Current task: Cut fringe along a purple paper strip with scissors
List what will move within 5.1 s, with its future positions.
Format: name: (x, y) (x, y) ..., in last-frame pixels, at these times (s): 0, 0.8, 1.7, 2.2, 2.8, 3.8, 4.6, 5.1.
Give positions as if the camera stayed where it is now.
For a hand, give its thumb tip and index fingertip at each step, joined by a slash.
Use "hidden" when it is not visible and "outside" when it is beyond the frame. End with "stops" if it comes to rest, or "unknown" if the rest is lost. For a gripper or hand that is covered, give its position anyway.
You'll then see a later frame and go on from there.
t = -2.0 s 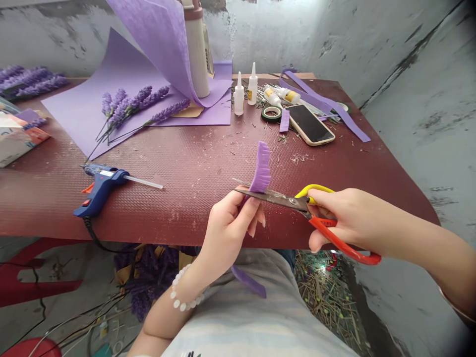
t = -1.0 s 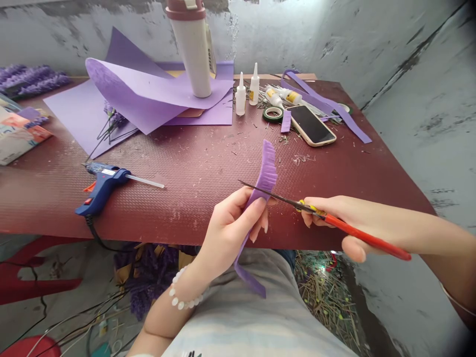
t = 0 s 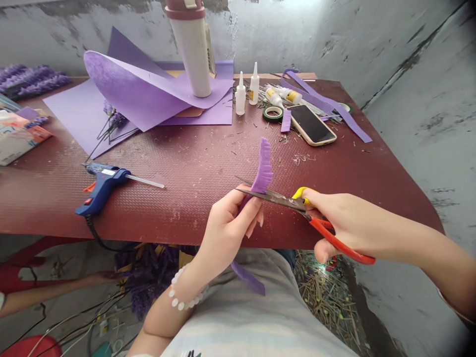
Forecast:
red and yellow handled scissors: (305, 208) (307, 207) (314, 213) (306, 203) (305, 205) (308, 209) (310, 211) (312, 212)
fringed purple paper strip: (254, 192) (254, 193) (254, 193) (253, 192) (255, 193) (257, 193) (262, 198) (254, 192)
left hand: (263, 193)/(259, 214) (264, 194)/(258, 215) (263, 192)/(263, 211) (263, 193)/(264, 209) (262, 194)/(263, 209) (264, 196)/(261, 216) (268, 197)/(278, 211) (260, 192)/(258, 212)
right hand: (308, 254)/(317, 221) (306, 229)/(317, 223) (319, 257)/(321, 230) (295, 236)/(316, 211) (297, 242)/(310, 214) (297, 240)/(329, 222) unknown

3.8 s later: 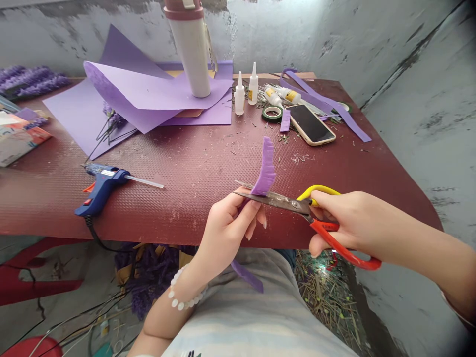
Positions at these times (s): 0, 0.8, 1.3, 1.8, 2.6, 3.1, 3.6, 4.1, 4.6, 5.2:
red and yellow handled scissors: (307, 208) (310, 211) (312, 212) (303, 208) (312, 213) (315, 216) (318, 219) (305, 205) (309, 208) (320, 214)
left hand: (264, 195)/(260, 216) (267, 197)/(277, 211) (259, 192)/(258, 212) (262, 195)/(259, 212) (265, 198)/(265, 217) (258, 192)/(271, 215) (259, 191)/(268, 213) (259, 191)/(256, 210) (260, 193)/(257, 214) (264, 195)/(270, 207)

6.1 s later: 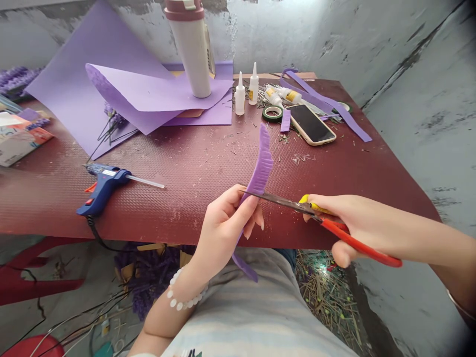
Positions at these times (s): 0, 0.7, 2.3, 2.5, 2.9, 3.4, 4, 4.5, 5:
red and yellow handled scissors: (314, 212) (305, 207) hidden hidden (308, 207) (309, 210) (321, 219) (321, 220) (314, 223)
fringed purple paper strip: (253, 191) (255, 193) (254, 191) (250, 189) (257, 193) (257, 193) (262, 197) (263, 197) (266, 200)
left hand: (259, 193)/(258, 210) (261, 195)/(261, 211) (262, 191)/(266, 204) (258, 189)/(261, 203) (266, 194)/(263, 210) (262, 195)/(262, 215) (265, 195)/(275, 211) (265, 196)/(274, 212) (270, 197)/(282, 216)
right hand: (319, 258)/(318, 227) (293, 236)/(327, 223) unknown

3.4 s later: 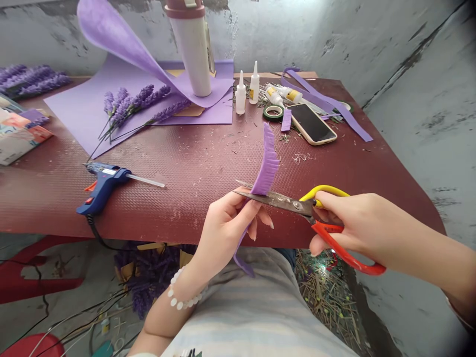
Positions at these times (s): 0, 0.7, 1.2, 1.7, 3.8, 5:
red and yellow handled scissors: (309, 209) (322, 218) (322, 219) (315, 222) (313, 224) hidden
fringed purple paper strip: (258, 192) (263, 196) (264, 196) (267, 199) (268, 198) (258, 190)
left hand: (263, 194)/(263, 214) (266, 195)/(276, 210) (266, 196)/(275, 211) (272, 197)/(283, 216) (271, 195)/(285, 215) (260, 189)/(264, 204)
right hand: (300, 233)/(331, 224) (324, 247)/(338, 238) (329, 245)/(341, 234) (328, 262)/(322, 238) (319, 269)/(319, 237) unknown

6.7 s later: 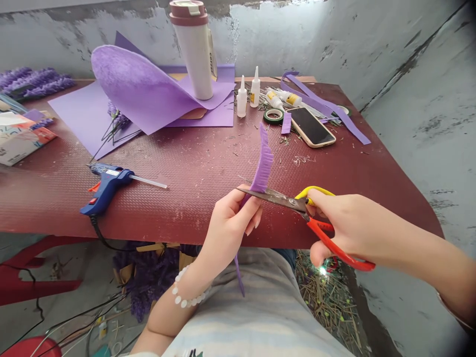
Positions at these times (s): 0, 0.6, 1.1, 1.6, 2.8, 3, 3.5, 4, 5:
red and yellow handled scissors: (304, 206) (314, 215) (315, 218) (315, 221) (316, 225) (315, 224) (315, 223) (326, 221) (309, 211)
fringed purple paper strip: (256, 188) (260, 190) (262, 194) (265, 196) (271, 197) (270, 196) (268, 196) (254, 187) (261, 190)
left hand: (265, 191)/(261, 207) (268, 193)/(266, 211) (264, 189)/(276, 212) (265, 190)/(280, 213) (270, 193)/(286, 219) (268, 194)/(285, 219) (266, 192)/(283, 216) (262, 192)/(262, 211) (268, 194)/(263, 214)
right hand: (303, 250)/(320, 220) (313, 243)/(320, 235) unknown

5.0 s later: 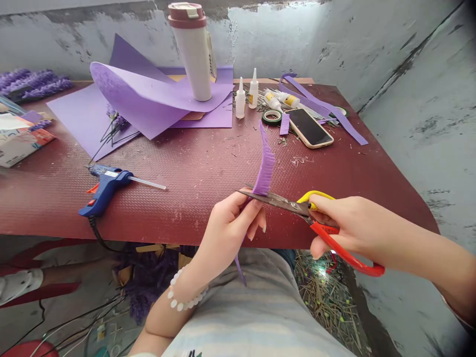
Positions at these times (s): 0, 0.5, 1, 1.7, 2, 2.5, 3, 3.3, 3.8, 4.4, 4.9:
red and yellow handled scissors: (307, 211) (320, 218) (311, 221) (312, 221) (311, 220) (311, 206) (307, 208) (309, 213) (314, 218) (314, 222) (312, 221)
left hand: (266, 195)/(262, 214) (265, 192)/(280, 214) (266, 192)/(279, 215) (264, 191)/(284, 211) (264, 193)/(281, 213) (261, 191)/(256, 214) (265, 196)/(262, 216) (267, 196)/(261, 217) (271, 195)/(265, 218) (269, 194)/(277, 220) (264, 193)/(279, 215)
right hand: (303, 237)/(327, 224) (317, 250)/(328, 242) (311, 251)/(322, 237) (310, 245)/(325, 236) (308, 254)/(323, 236) (313, 258)/(318, 219) (307, 261)/(314, 219) (307, 262)/(324, 228) (309, 239)/(316, 237) (313, 258)/(324, 239) (310, 254)/(326, 240)

